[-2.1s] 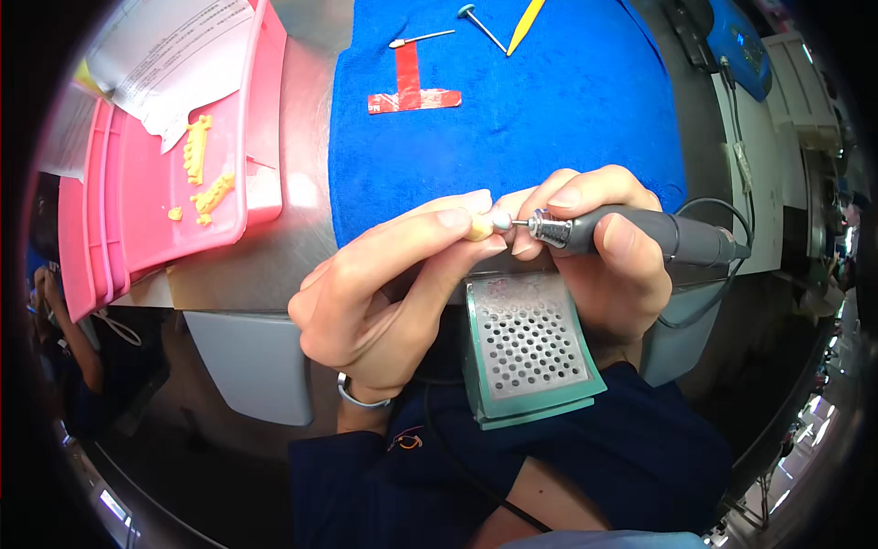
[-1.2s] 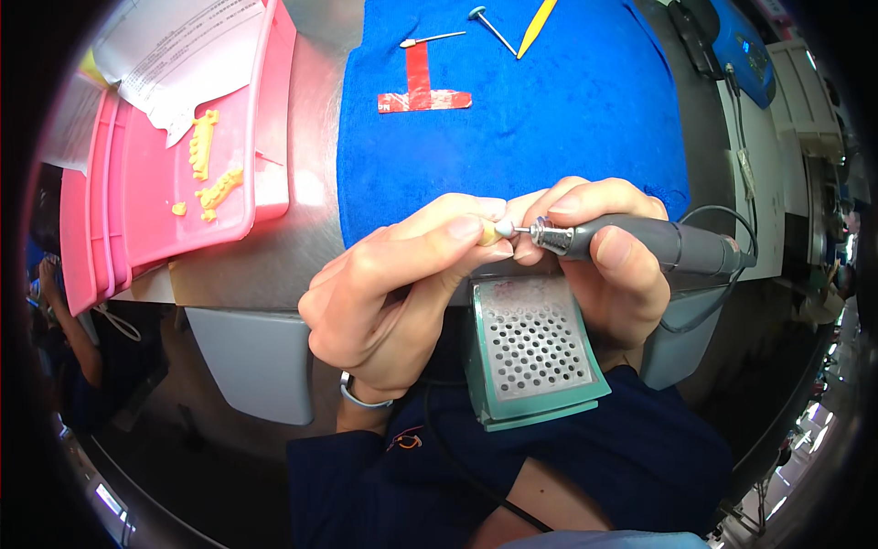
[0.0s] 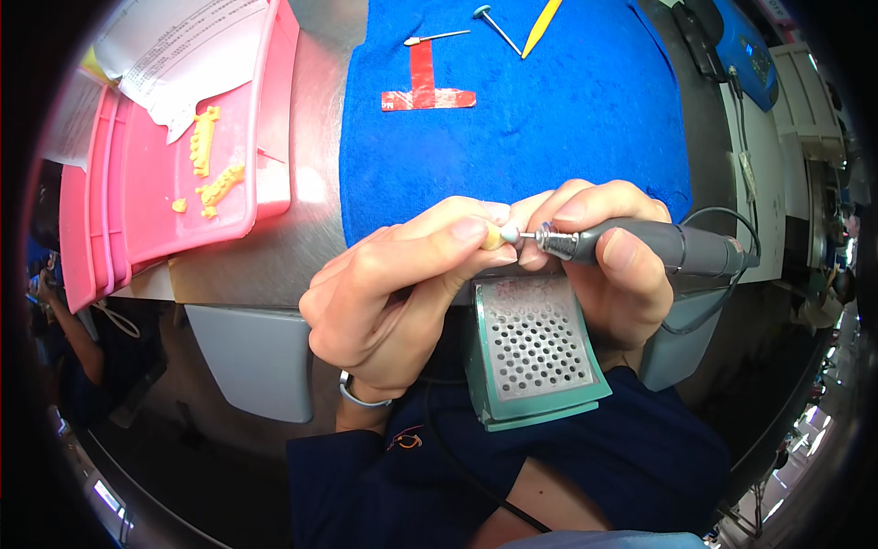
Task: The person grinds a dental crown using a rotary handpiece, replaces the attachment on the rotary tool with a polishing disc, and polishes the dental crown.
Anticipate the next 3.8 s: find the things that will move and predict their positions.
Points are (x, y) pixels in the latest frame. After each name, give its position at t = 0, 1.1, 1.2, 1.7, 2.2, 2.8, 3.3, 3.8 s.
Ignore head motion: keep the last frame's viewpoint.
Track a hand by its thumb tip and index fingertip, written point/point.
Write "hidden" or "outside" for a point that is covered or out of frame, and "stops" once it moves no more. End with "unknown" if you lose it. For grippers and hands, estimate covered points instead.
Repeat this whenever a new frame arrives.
ivory dental crown: (495, 236) (494, 214) (496, 219) (496, 228) stops
small yellow tooth die: (490, 240) (489, 221) (492, 226) (491, 234) stops
gray-tipped grinding bur: (516, 235) (515, 214) (517, 218) (512, 227) (513, 230) (516, 229) (519, 232) (517, 225)
left hand: (485, 241)/(457, 222) (489, 227)/(460, 206) (490, 231)/(468, 212) (473, 234)/(457, 236) (484, 241)/(468, 226) (482, 240)/(474, 231) (488, 239)/(469, 226) (487, 237)/(470, 221)
right hand: (617, 246)/(542, 224) (605, 238)/(554, 208) (604, 240)/(556, 210) (613, 242)/(551, 218) (614, 245)/(549, 221) (606, 242)/(560, 219) (624, 241)/(557, 226) (614, 243)/(558, 210)

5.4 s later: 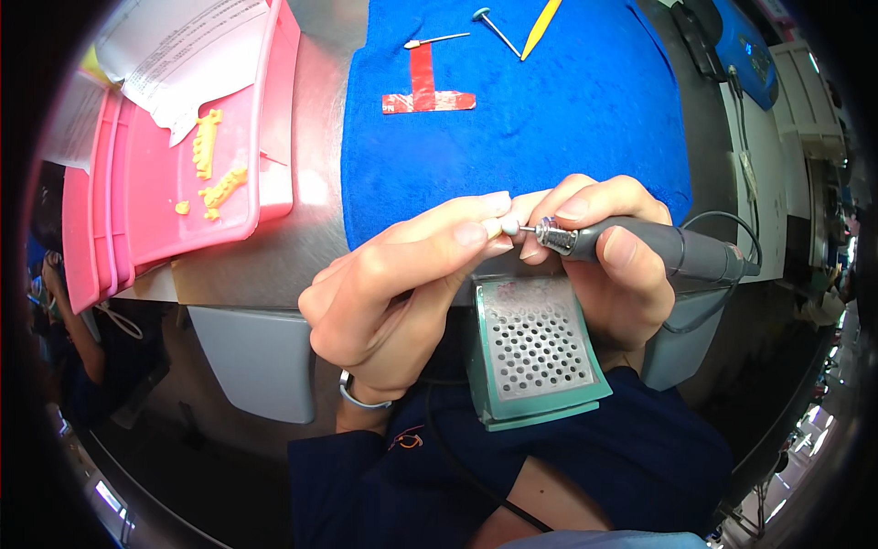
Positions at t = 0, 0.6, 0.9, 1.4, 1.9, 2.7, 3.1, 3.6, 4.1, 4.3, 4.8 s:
dark gray rotary handpiece: (646, 246) (643, 248) (645, 248) (642, 252) (646, 245) (648, 244) (642, 245) (649, 251) (670, 235) (665, 219) (718, 284)
ivory dental crown: (494, 226) (493, 231) (495, 232) (491, 235) (493, 230) (498, 235) (495, 236) (499, 242) (479, 217) (446, 203) (449, 205)
gray-tipped grinding bur: (516, 226) (515, 231) (515, 232) (510, 242) (517, 231) (517, 234) (513, 236) (519, 245) (521, 216) (521, 179) (601, 236)
left hand: (480, 232)/(462, 226) (480, 235)/(467, 227) (483, 235)/(464, 226) (484, 239)/(463, 227) (488, 236)/(458, 222) (484, 239)/(482, 228) (481, 243)/(478, 234) (486, 248)/(479, 240) (482, 224)/(456, 204) (443, 218)/(413, 184) (420, 357)/(423, 348)
right hand: (624, 239)/(556, 214) (619, 247)/(553, 222) (613, 247)/(548, 221) (615, 250)/(545, 222) (616, 245)/(546, 220) (617, 245)/(555, 221) (615, 252)/(550, 227) (607, 253)/(554, 228) (617, 218)/(567, 206) (607, 177)/(563, 164) (681, 232)/(636, 219)

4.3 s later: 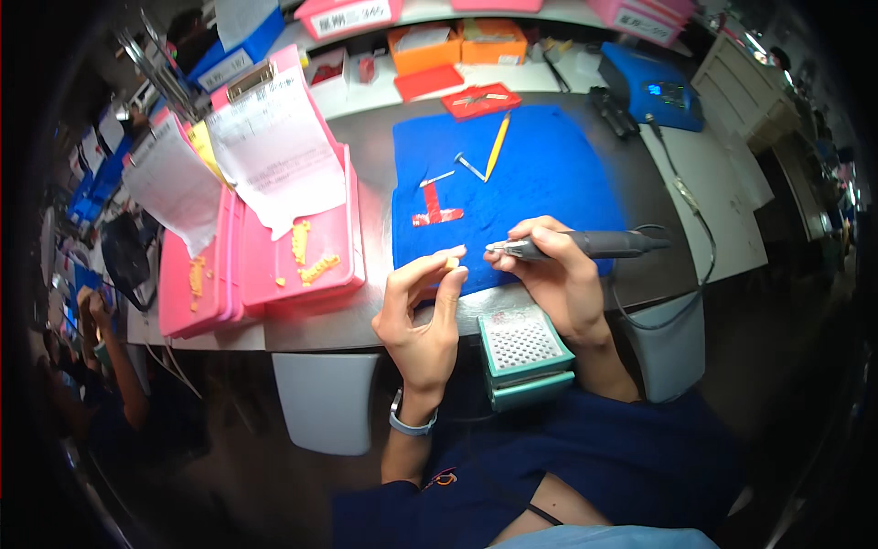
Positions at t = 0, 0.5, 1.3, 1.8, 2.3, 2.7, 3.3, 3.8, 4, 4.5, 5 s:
dark gray rotary handpiece: (583, 244) (644, 271) (601, 153) (610, 152) (590, 155) (575, 137) (513, 90) (518, 109) (559, 114) (558, 157) (546, 204)
gray-tipped grinding bur: (492, 247) (544, 266) (602, 235) (598, 226) (531, 186) (495, 150) hidden hidden hidden hidden (445, 171)
blue polishing disc on a metal shank: (469, 166) (469, 166) (469, 166) (469, 166) (469, 166) (469, 166) (469, 166) (469, 166) (469, 166) (474, 169) (452, 237)
left hand: (455, 275)/(437, 256) (446, 334)/(446, 322) (231, 396)/(236, 373) (286, 357)/(284, 332) (288, 332)/(279, 307) (259, 352)/(242, 323) (456, 168)/(427, 173) (436, 124)/(439, 95) (444, 128)/(439, 114) (456, 161)/(458, 148) (436, 235)/(444, 216)
right hand: (539, 233)/(513, 234) (593, 247)/(563, 250) (566, 161)/(582, 190) (595, 153)/(579, 154) (586, 170)/(577, 141) (568, 151)/(566, 121) (465, 112)/(459, 105) (522, 117)/(519, 94) (555, 126)/(557, 110) (533, 176)/(567, 164) (541, 214)/(564, 200)

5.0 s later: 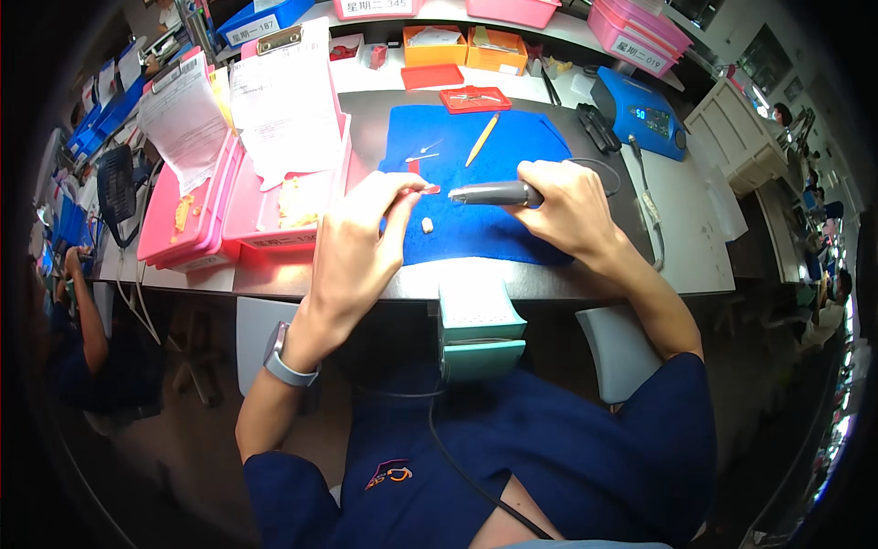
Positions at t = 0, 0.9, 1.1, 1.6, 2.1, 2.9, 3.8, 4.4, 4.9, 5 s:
dark gray rotary handpiece: (516, 194) (515, 200) (513, 203) (514, 206) (509, 208) (487, 147) (509, 152) (520, 101) (489, 195) (482, 211)
blue polishing disc on a metal shank: (423, 191) (446, 206) (444, 210) (445, 212) hidden hidden (445, 130) (456, 157) (467, 185) (461, 206)
left hand: (409, 198)/(419, 182) (427, 222)/(440, 204) (424, 224)/(438, 206) (420, 226)/(438, 205) (422, 221)/(427, 213) (441, 152)/(435, 129) (422, 245)/(426, 230) (445, 213)/(448, 200) (425, 225)/(427, 214) (423, 226)/(425, 214)
right hand: (510, 202)/(533, 191) (509, 208)/(528, 194) (506, 212)/(524, 196) (506, 213)/(524, 199) (501, 219)/(516, 202) (474, 161)/(476, 144) (501, 158)/(494, 137) (504, 104)/(496, 82) (467, 201)/(479, 189) (465, 215)/(477, 203)

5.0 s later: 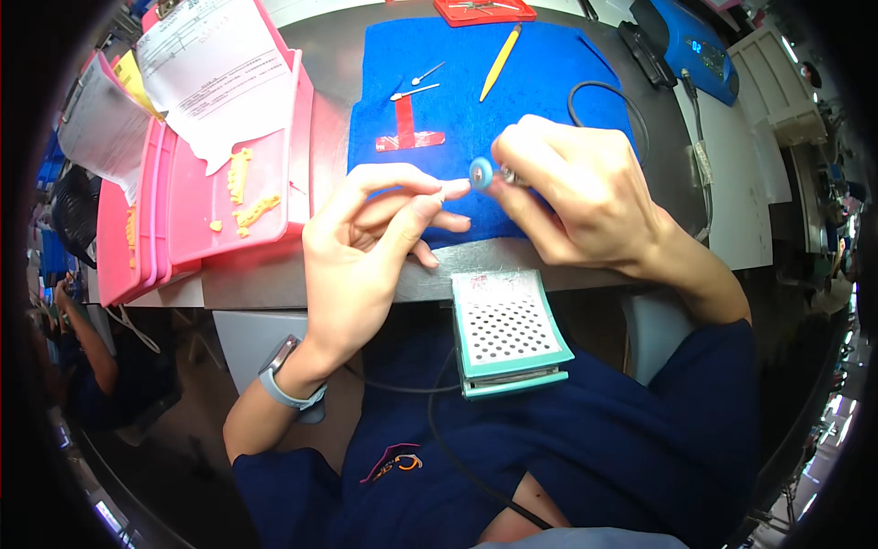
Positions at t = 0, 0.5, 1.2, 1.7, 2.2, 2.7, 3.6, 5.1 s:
dark gray rotary handpiece: (514, 176) (521, 195) (510, 201) (510, 214) (505, 220) (508, 232) (522, 212) (529, 208)
ivory dental crown: (440, 195) (457, 213) (454, 217) (463, 224) (463, 226) (464, 239) (469, 230) (458, 216)
blue polishing disc on a metal shank: (483, 173) (486, 197) (479, 205) (479, 219) (478, 226) (479, 237) (488, 217) (494, 209)
left hand: (426, 203)/(427, 180) (445, 235)/(437, 200) (446, 236)/(432, 210) (444, 239)/(434, 227) (444, 236)/(436, 233) (443, 235)/(435, 239) (442, 233)/(435, 238) (442, 230)/(439, 217)
right hand: (489, 182)/(508, 164) (488, 208)/(514, 187) (492, 216)/(519, 194) (492, 227)/(519, 202) (483, 231)/(510, 209) (497, 230)/(515, 212) (491, 230)/(526, 206) (506, 216)/(528, 200)

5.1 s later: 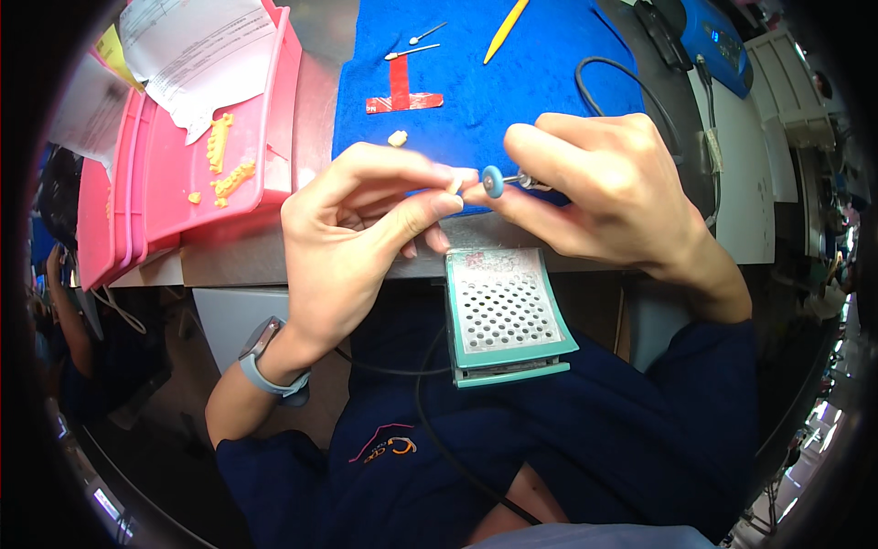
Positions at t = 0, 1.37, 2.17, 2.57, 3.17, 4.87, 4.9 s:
dark gray rotary handpiece: (535, 181) (520, 191) (517, 205) (518, 200) (528, 185) (542, 182) (540, 185)
ivory dental crown: (454, 187) (465, 200) (466, 204) (464, 201) (468, 201) (458, 186) (460, 187)
blue polishing disc on a metal shank: (495, 181) (484, 192) (482, 209) (481, 202) (488, 188) (497, 179) (496, 183)
left hand: (436, 202)/(433, 187) (444, 212)/(437, 203) (449, 208)/(441, 200) (444, 207)/(438, 201) (448, 217)/(449, 196) (436, 205)/(440, 175) (439, 206)/(441, 177)
right hand: (508, 190)/(534, 172) (501, 197)/(529, 183) (488, 209)/(520, 193) (490, 205)/(521, 189) (496, 200)/(536, 176) (507, 185)/(528, 170) (506, 187)/(526, 171)

